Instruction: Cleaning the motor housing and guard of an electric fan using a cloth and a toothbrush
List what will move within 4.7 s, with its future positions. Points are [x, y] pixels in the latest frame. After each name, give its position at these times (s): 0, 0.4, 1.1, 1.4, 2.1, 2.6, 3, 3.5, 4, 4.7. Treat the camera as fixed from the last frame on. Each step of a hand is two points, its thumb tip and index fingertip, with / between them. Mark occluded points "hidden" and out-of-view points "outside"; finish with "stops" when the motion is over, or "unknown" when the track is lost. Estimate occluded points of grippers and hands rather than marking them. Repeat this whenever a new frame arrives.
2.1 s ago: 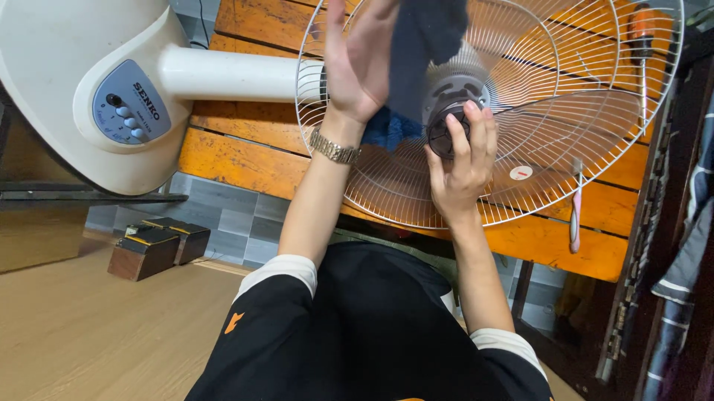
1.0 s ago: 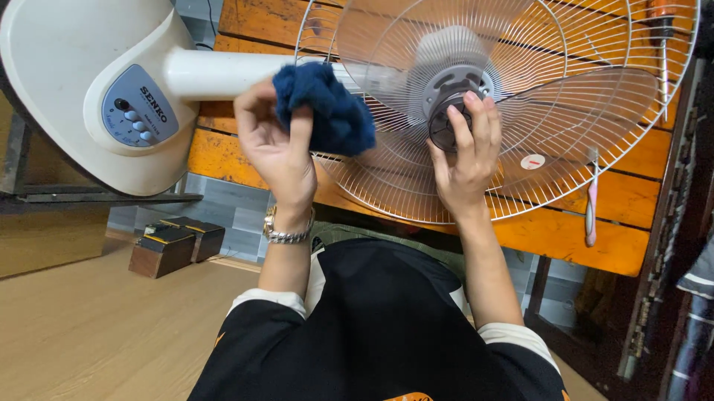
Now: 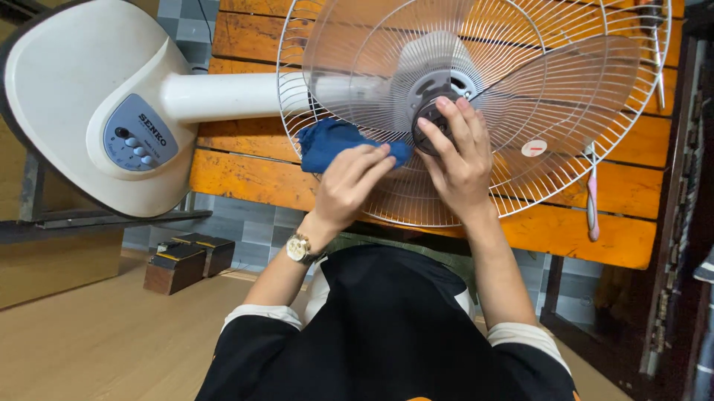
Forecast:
blue cloth: [335, 145] [353, 28] [322, 144] [346, 151] [336, 189] [339, 171] [395, 200] [388, 184] [400, 205] [451, 100]
left hand: [384, 161]/[396, 155] [341, 42]/[346, 24] [391, 148]/[395, 146] [343, 159]/[351, 153] [303, 168]/[294, 157] [277, 144]/[260, 140] [389, 231]/[380, 186] [367, 189]/[366, 161] [370, 191]/[379, 179] [327, 131]/[325, 118]
right hand: [416, 142]/[420, 117] [418, 138]/[424, 118] [419, 142]/[419, 120] [419, 139]/[418, 117] [355, 261]/[366, 171] [384, 212]/[392, 165] [408, 198]/[419, 158] [423, 223]/[460, 174] [383, 234]/[405, 156] [453, 123]/[450, 85]

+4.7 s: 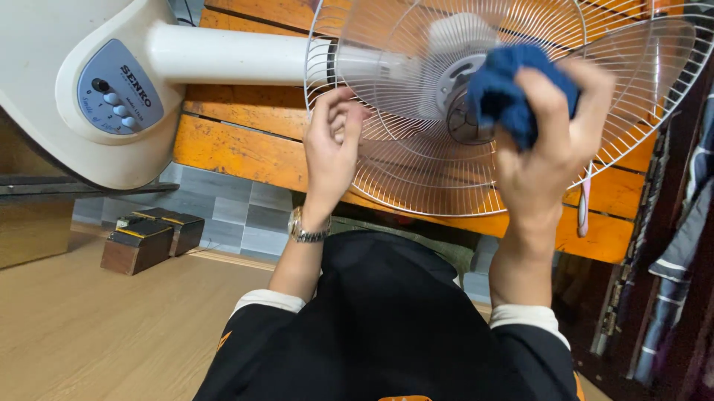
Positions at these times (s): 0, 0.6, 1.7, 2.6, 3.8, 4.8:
blue cloth: [515, 91] [406, 71] [385, 113] [454, 65] [367, 165] [356, 109]
translucent fan blade propeller: [466, 113] [484, 101] [480, 110] [487, 108] [478, 106] [480, 105]
left hand: [358, 111]/[355, 96] [359, 98]/[362, 101] [355, 108]/[340, 85] [348, 141]/[334, 119] [347, 139]/[318, 102] [354, 141]/[342, 95]
right hand: [507, 116]/[523, 74] [411, 84]/[413, 54] [391, 129]/[377, 106] [430, 76]/[459, 37] [375, 174]/[388, 144] [369, 121]/[384, 88]

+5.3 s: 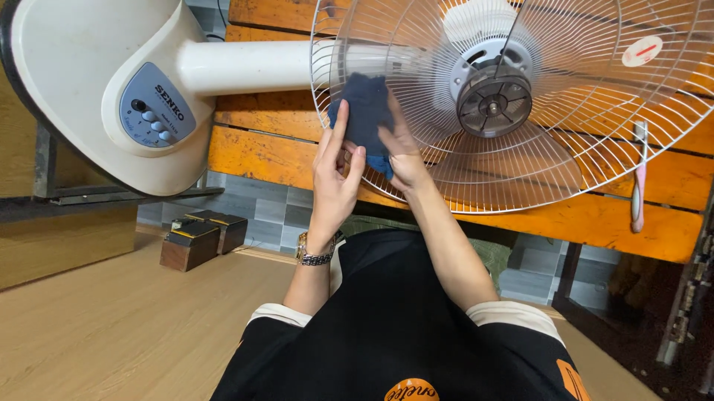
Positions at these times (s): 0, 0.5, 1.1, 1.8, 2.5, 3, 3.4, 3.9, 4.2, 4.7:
blue cloth: [365, 117] [359, 125] [379, 174] [390, 180] [388, 213] [466, 222] [449, 167] [429, 184] [609, 197] [522, 191]
left hand: [361, 147]/[343, 104] [361, 149]/[345, 104] [359, 145]/[329, 104] [363, 147]/[330, 105] [357, 137]/[326, 97] [382, 150]/[381, 130] [386, 153]/[390, 138] [381, 148]/[388, 134] [379, 145]/[387, 131] [416, 159]/[412, 122]
right hand: [378, 126]/[389, 89] [372, 131]/[374, 98] [389, 177]/[381, 163] [401, 177]/[410, 139] [393, 217]/[385, 208] [467, 229]/[463, 222] [441, 182]/[446, 152] [430, 200]/[425, 177] [581, 196]/[598, 181] [535, 190]/[534, 178]

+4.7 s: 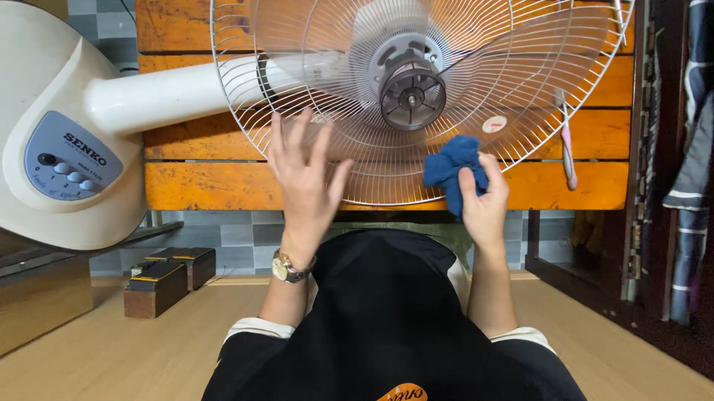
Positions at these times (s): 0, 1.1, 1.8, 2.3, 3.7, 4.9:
blue cloth: [455, 170] [396, 170] [391, 180] [463, 171] [605, 69] [574, 104]
left hand: [349, 158]/[333, 124] [382, 179]/[365, 122] [375, 179]/[363, 120] [377, 177]/[363, 120] [386, 180]/[362, 130] [386, 182]/[362, 130]
right hand: [467, 167]/[464, 156] [401, 167]/[412, 170] [397, 176]/[398, 184] [481, 172]/[474, 170] [604, 83]/[606, 56] [541, 111]/[620, 84]

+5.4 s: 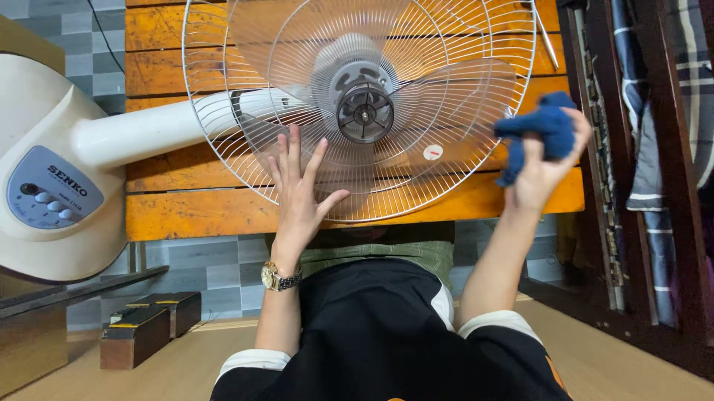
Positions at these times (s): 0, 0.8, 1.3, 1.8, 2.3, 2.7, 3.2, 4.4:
blue cloth: [538, 134] [504, 124] [578, 139] [511, 129] [581, 181] [582, 193] [563, 193] [560, 193]
left hand: [350, 190]/[324, 140] [354, 193]/[327, 139] [352, 190]/[325, 139] [352, 192]/[325, 141] [357, 192]/[326, 145] [390, 241]/[385, 211] [340, 191]/[308, 161] [353, 191]/[328, 151]
right hand: [530, 131]/[568, 118] [490, 132]/[528, 102] [575, 136]/[613, 130] [509, 126]/[541, 112] [584, 175]/[622, 168] [583, 190]/[622, 190] [562, 188]/[597, 181] [559, 190]/[591, 182]

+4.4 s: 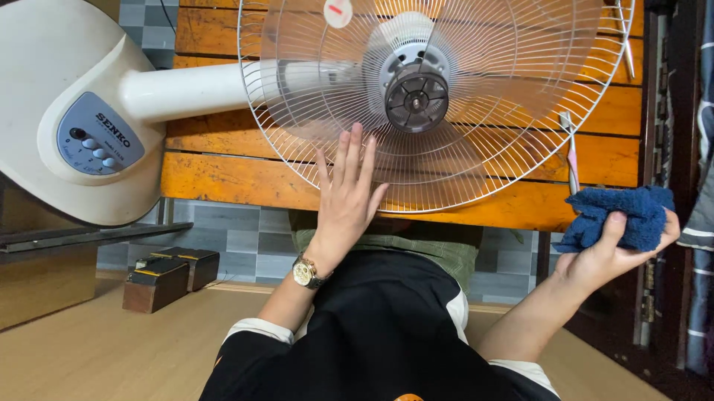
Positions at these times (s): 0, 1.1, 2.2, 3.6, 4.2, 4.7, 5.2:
blue cloth: [617, 218] [612, 220] [612, 218] [619, 128] stops
pink and white toothbrush: [571, 162] [571, 162] [571, 162] [571, 162] [583, 165] [601, 180] [529, 171]
left hand: [390, 182]/[372, 138] [395, 186]/[373, 145] [439, 273]/[432, 263] [414, 244]/[413, 236] [393, 228]/[393, 218] [386, 226]/[387, 220] [388, 229]/[393, 222]
right hand: [618, 215]/[659, 213] [614, 216]/[654, 215] [612, 213]/[651, 211] [616, 164]/[621, 175] [585, 192]/[595, 194] [599, 216]/[609, 222] [534, 219]/[547, 213]

